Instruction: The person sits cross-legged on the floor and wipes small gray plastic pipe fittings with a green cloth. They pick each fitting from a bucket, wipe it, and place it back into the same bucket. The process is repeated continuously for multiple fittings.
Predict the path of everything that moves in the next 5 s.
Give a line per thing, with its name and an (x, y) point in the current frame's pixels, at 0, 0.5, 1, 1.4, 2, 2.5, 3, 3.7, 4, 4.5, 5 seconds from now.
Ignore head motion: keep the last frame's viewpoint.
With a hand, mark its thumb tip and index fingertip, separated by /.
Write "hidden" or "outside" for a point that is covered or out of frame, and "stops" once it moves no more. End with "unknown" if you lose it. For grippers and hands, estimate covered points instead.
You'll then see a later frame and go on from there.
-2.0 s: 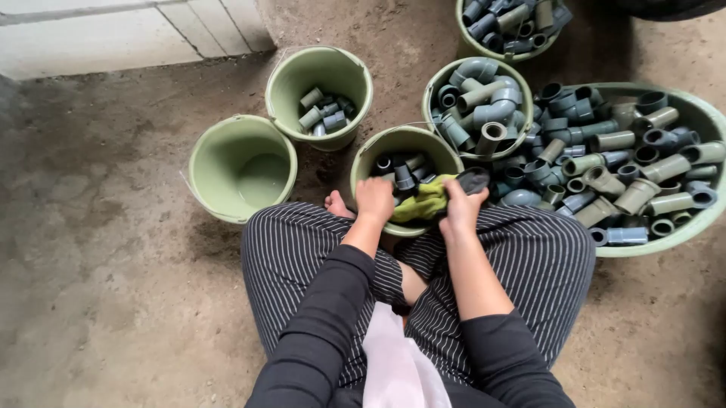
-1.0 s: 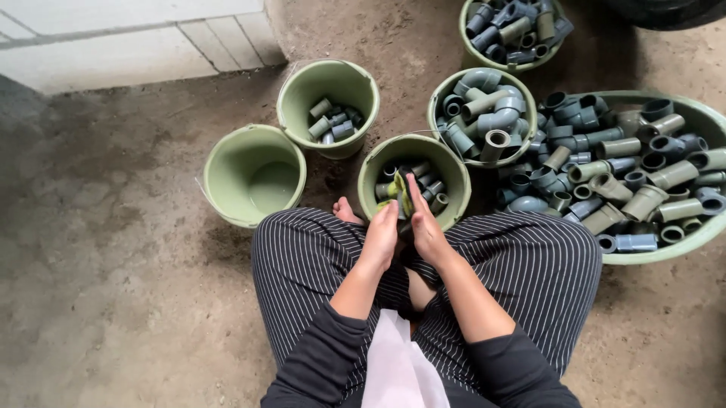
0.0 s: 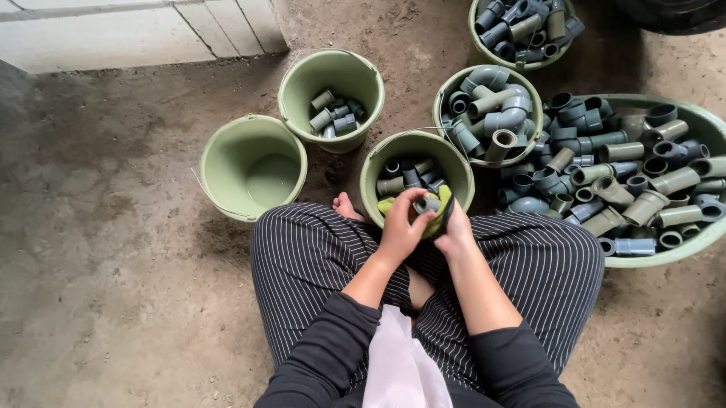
green and dark gray cloth: (440, 209) (400, 214) (422, 208) (413, 216) (408, 216) (408, 218) (431, 207) (417, 209) (418, 215) (429, 210) (442, 207)
small gray pipe fitting: (428, 205) (419, 201) (410, 196) (401, 193) (401, 206) (408, 206) (416, 206) (402, 208) (406, 206) (410, 198) (425, 209)
left hand: (434, 213)/(424, 191) (386, 187)/(395, 179) (413, 198)/(404, 177) (400, 190)/(401, 180) (389, 196)/(388, 181) (399, 194)/(421, 199) (415, 202)/(412, 219) (396, 193)/(392, 218) (391, 198)/(395, 222) (401, 202)/(397, 202) (429, 218)/(413, 212)
right hand: (440, 181)/(428, 192) (402, 225)/(403, 188) (429, 207)/(424, 201) (411, 206)/(405, 208) (404, 214)/(409, 207) (406, 204)/(412, 208) (434, 194)/(428, 204) (410, 212)/(406, 202) (413, 205)/(412, 205) (433, 189)/(422, 185) (435, 203)/(427, 196)

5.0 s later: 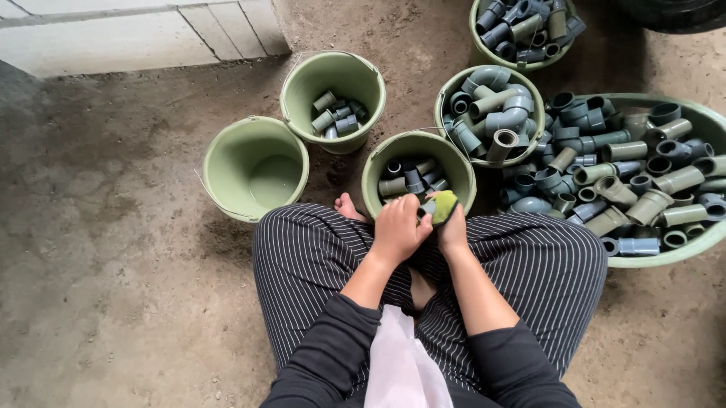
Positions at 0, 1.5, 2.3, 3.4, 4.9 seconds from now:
green and dark gray cloth: (444, 206) (450, 199) (421, 206) (448, 211) (430, 208)
gray-green pipe fitting: hidden hidden (407, 196) (423, 199) (409, 192)
left hand: (430, 217)/(415, 211) (404, 190)/(395, 184) (407, 195)/(408, 199) (430, 197)/(428, 193) (407, 183)/(413, 176)
right hand: (437, 202)/(429, 196) (445, 195)/(458, 174) (423, 204)/(415, 188) (453, 192)/(448, 186) (422, 201)/(421, 198)

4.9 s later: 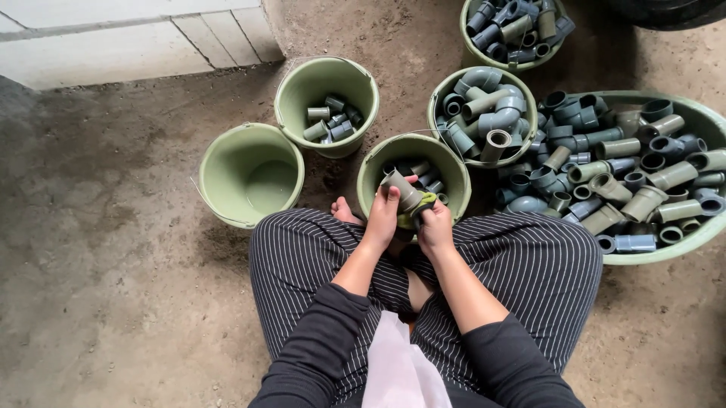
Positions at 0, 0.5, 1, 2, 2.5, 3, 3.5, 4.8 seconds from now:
green and dark gray cloth: (423, 206) (429, 190) (428, 200) (420, 200) (414, 208) (416, 207) (414, 219) (425, 210)
gray-green pipe fitting: (400, 190) (392, 192) (394, 192) (398, 192) (396, 196) (395, 199) (410, 198) (415, 201)
left hand: (397, 182)/(404, 175) (369, 181)/(379, 169) (423, 196)/(405, 188) (406, 192)/(393, 178) (399, 193)/(405, 199) (376, 188)/(383, 192) (396, 193)/(397, 189) (394, 198)/(404, 184)
right hand: (415, 199)/(414, 197) (426, 186)/(429, 175) (438, 196)/(439, 189) (424, 195)/(416, 206) (402, 198)/(400, 201) (408, 202)/(404, 201) (422, 212)/(414, 201) (412, 205)/(413, 190)

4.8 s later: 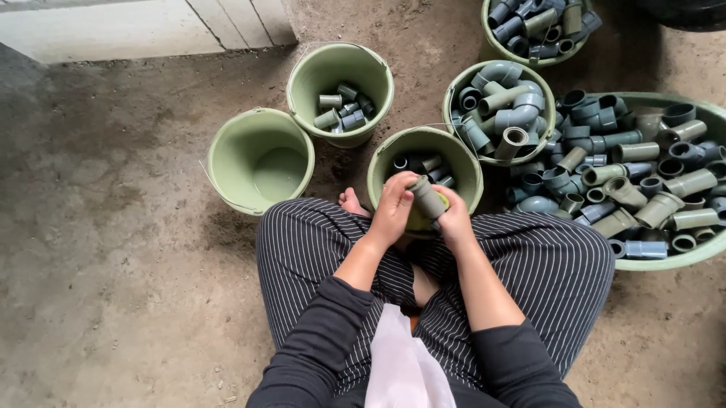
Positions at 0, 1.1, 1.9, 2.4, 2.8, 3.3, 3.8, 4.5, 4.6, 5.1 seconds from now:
green and dark gray cloth: (437, 207) (422, 193) (461, 194) (437, 194) (440, 200) (459, 198) (431, 209) (449, 200) (447, 199) (429, 182)
gray-green pipe fitting: (428, 198) (416, 191) (439, 201) (421, 197) (419, 203) (427, 203) (348, 104) (353, 130) stops
blue-gray pipe fitting: hidden hidden (406, 187) (406, 187) (406, 187) (406, 187) (406, 187) (416, 184) (417, 183) (425, 181)
left hand: (408, 194)/(418, 180) (391, 178)/(405, 169) (441, 207)/(434, 192) (422, 206)/(421, 184) (423, 199)/(426, 191) (425, 195)/(427, 192) (378, 140)/(337, 127) (404, 203)/(407, 188) (406, 206)/(409, 191) (414, 184)/(403, 173)
right hand: (424, 202)/(426, 187) (403, 221)/(432, 175) (453, 194)/(454, 187) (439, 199)/(442, 192) (443, 194)/(445, 197) (462, 189)/(455, 182) (455, 190)/(447, 193) (459, 185)/(459, 179) (456, 185)/(456, 179) (430, 199)/(428, 190)

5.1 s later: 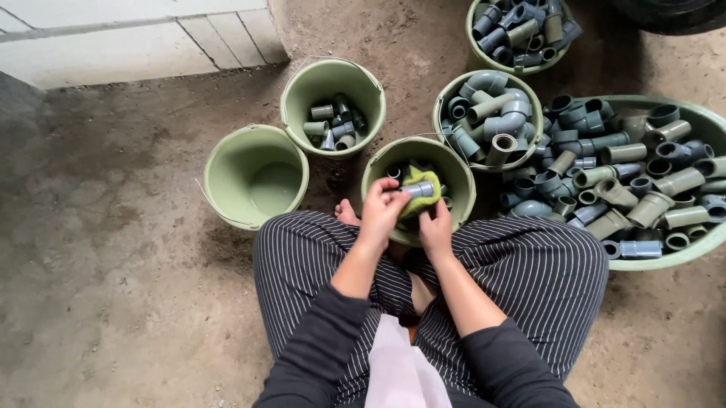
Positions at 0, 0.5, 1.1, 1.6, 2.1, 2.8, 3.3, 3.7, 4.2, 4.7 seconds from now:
green and dark gray cloth: (422, 190) (420, 205) (409, 218) (422, 212) (425, 210) (419, 207) (421, 211) (434, 208) (439, 205) (428, 207)
blue-gray pipe fitting: (417, 190) (405, 220) (398, 213) (403, 215) (409, 218) (418, 204) (415, 201) (419, 207) (419, 199) (413, 201)
left hand: (407, 193)/(396, 183) (394, 198)/(401, 194) (376, 191)/(400, 213) (408, 200)/(404, 219) (396, 198)/(410, 210) (408, 201)/(396, 198) (405, 203)/(405, 201) (421, 209)/(412, 216) (408, 199)/(414, 200) (405, 195)/(412, 203)
right hand: (424, 207)/(421, 198) (422, 206)/(420, 202) (413, 218)/(410, 214) (429, 207)/(422, 209) (428, 200)/(427, 202) (416, 207)/(415, 205) (428, 203)/(416, 201) (446, 194)/(434, 203) (441, 193)/(436, 194) (430, 209)/(429, 200)

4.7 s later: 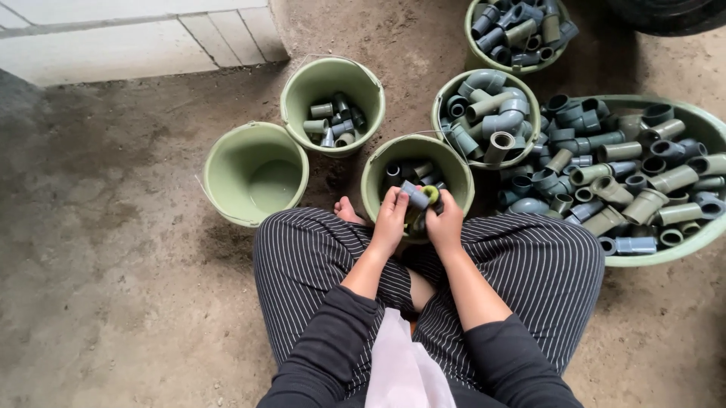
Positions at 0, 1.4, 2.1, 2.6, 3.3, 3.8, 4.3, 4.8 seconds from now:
blue-gray pipe fitting: (414, 195) (417, 187) (429, 187) (406, 180) (348, 139) stops
left hand: (406, 189)/(414, 196) (404, 187)/(417, 194) (414, 193)/(426, 197) (393, 186)/(398, 189) (394, 173)/(395, 170) (400, 195)/(397, 190) (421, 198)/(438, 181) (417, 208)/(400, 191)

